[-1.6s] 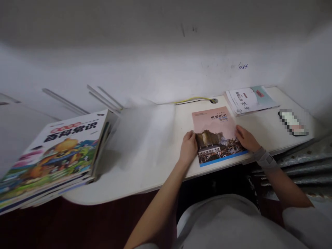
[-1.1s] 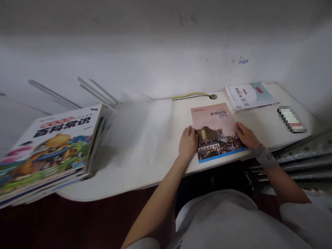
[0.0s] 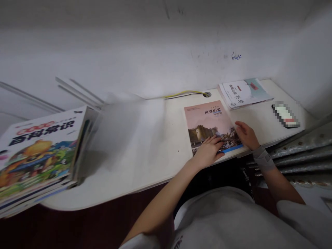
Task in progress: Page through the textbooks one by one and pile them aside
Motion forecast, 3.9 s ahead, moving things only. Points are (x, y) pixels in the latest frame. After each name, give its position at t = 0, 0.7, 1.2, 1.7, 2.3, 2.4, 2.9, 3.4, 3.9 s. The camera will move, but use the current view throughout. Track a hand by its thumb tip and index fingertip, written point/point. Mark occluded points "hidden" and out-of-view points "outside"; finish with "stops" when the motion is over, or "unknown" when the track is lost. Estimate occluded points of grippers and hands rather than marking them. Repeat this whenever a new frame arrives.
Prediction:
pink history textbook: (212, 128) (212, 128) (203, 132) (201, 132) (197, 133) (197, 133) (202, 135) (197, 136) (194, 137)
left hand: (223, 154)/(224, 144) (221, 150)/(221, 152) (186, 145)/(183, 136) (162, 153)/(158, 139) (165, 152)/(165, 144) (164, 152)/(165, 145) (162, 153)/(165, 146) (166, 152)/(170, 149) (163, 153)/(168, 152)
right hand: (237, 128)/(234, 123) (239, 126)/(236, 123) (207, 137)/(202, 122) (180, 156)/(174, 143) (171, 172)/(168, 158) (169, 148)/(167, 139) (179, 116)/(178, 104) (175, 108)/(174, 101) (195, 164)/(184, 160)

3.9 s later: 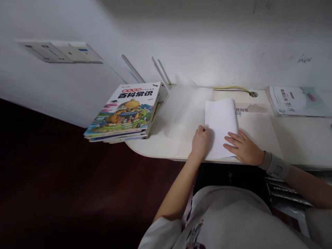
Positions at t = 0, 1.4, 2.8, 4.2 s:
pink history textbook: (236, 130) (237, 130) (236, 130) (228, 129)
left hand: (206, 135)/(208, 136) (204, 144)/(206, 131) (204, 146)/(207, 139) (209, 156)/(216, 147)
right hand: (232, 155)/(223, 148) (222, 151)/(215, 146) (210, 156)/(206, 151) (220, 111)/(221, 102)

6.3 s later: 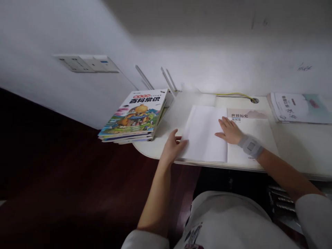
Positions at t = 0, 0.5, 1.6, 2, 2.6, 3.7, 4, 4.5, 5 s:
pink history textbook: (227, 136) (256, 135) (241, 141) (238, 143) (240, 144) (241, 141) (241, 143) stops
left hand: (187, 141)/(180, 131) (246, 125)/(245, 118) (234, 157)/(231, 149) (215, 120)/(213, 119) (215, 118)/(216, 119) (236, 139)/(234, 130) (230, 132)/(226, 124) (240, 132)/(238, 122) (219, 123)/(214, 118)
right hand: (215, 133)/(218, 121) (277, 122)/(259, 125) (255, 124)/(252, 124) (248, 121)/(245, 122) (262, 121)/(261, 122) (247, 147)/(248, 136) (260, 137)/(260, 134) (236, 129)/(237, 121) (250, 129)/(252, 120)

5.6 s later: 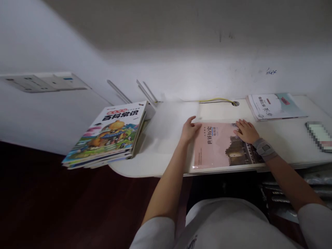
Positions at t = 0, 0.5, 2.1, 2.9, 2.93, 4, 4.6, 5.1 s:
pink history textbook: (226, 145) (227, 143) (227, 141) (228, 144) (228, 144) (228, 145) (230, 160) (231, 158)
left hand: (201, 125)/(197, 119) (202, 125)/(200, 125) (201, 123)/(198, 126) (220, 131)/(218, 124) (219, 131)/(217, 125) (203, 138)/(203, 140) (202, 176)/(198, 171) (203, 178)/(201, 173)
right hand: (235, 131)/(236, 122) (234, 122)/(233, 118) (247, 113)/(253, 121) (229, 133)/(227, 124) (230, 133)/(229, 124) (240, 131)/(240, 122) (271, 161)/(274, 165) (268, 164)/(267, 160)

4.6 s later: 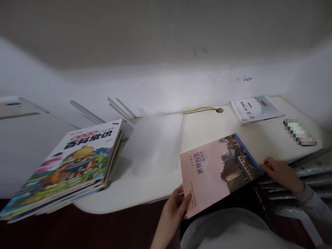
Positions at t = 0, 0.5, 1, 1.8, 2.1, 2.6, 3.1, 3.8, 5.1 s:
pink history textbook: (219, 172) (219, 169) (252, 111) (257, 107) stops
clear plastic book cover: hidden hidden hidden hidden (161, 140) (164, 147) (183, 148) (191, 149) (195, 150)
left hand: (191, 194)/(188, 189) (193, 196)/(191, 190) (233, 126)/(229, 124) (234, 119)/(232, 118) (185, 139)/(179, 133) (183, 147)/(186, 151) (148, 150)/(150, 150) (188, 164)/(185, 152) (194, 167)/(196, 157)
right hand: (260, 163)/(263, 167) (257, 167)/(256, 163) (283, 117)/(281, 120) (265, 113)/(268, 118) (239, 133)/(243, 138) (217, 145)/(216, 144) (211, 157)/(208, 141) (223, 159)/(225, 143) (221, 163)/(218, 153)

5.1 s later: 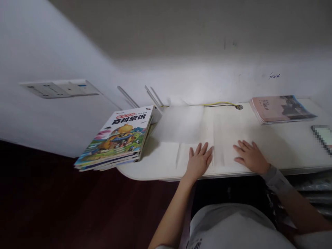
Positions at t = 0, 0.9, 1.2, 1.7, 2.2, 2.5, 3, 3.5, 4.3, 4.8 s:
clear plastic book cover: (214, 140) (223, 139) stops
children's encyclopedia with cartoon front and white back: (119, 134) (118, 134) (119, 135) (104, 104) (197, 143) (194, 140) (198, 141) stops
left hand: (211, 156)/(213, 147) (148, 136)/(139, 129) (142, 140)/(143, 138) (22, 118)/(35, 113) (176, 152)/(176, 150) (171, 152)/(173, 150) (174, 155)/(176, 152) (177, 156)/(177, 152) (178, 155)/(177, 151) (199, 156)/(198, 162)
right hand: (237, 157)/(234, 147) (232, 154)/(231, 143) (231, 154)/(231, 144) (231, 155)/(230, 145) (229, 155)/(229, 144) (230, 155)/(229, 144) (230, 154)/(229, 143) (217, 167)/(216, 152) (217, 166)/(216, 152) (219, 158)/(217, 151)

